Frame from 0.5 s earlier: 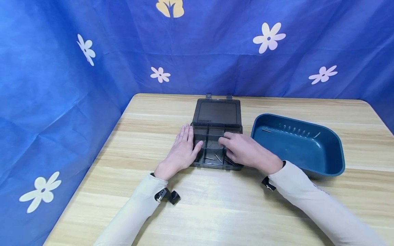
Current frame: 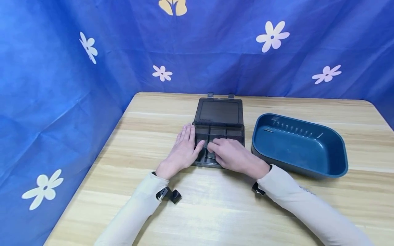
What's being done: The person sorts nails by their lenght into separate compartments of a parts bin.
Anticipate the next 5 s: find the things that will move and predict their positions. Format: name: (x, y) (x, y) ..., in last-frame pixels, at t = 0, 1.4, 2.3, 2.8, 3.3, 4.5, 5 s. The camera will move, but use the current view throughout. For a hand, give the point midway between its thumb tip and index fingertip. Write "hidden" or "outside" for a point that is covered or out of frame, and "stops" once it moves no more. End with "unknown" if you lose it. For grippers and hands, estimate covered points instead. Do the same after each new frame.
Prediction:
right hand: (203, 154) (206, 147) (261, 150) unknown

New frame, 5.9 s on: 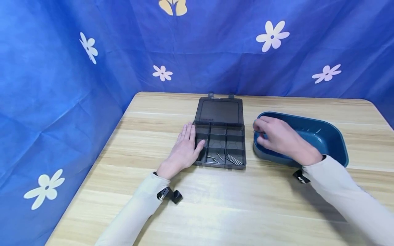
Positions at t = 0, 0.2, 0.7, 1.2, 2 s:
short silver nail: hidden (240, 137) (218, 150) (212, 156) hidden
right hand: (247, 134) (232, 138) (210, 151) (205, 157) (207, 158)

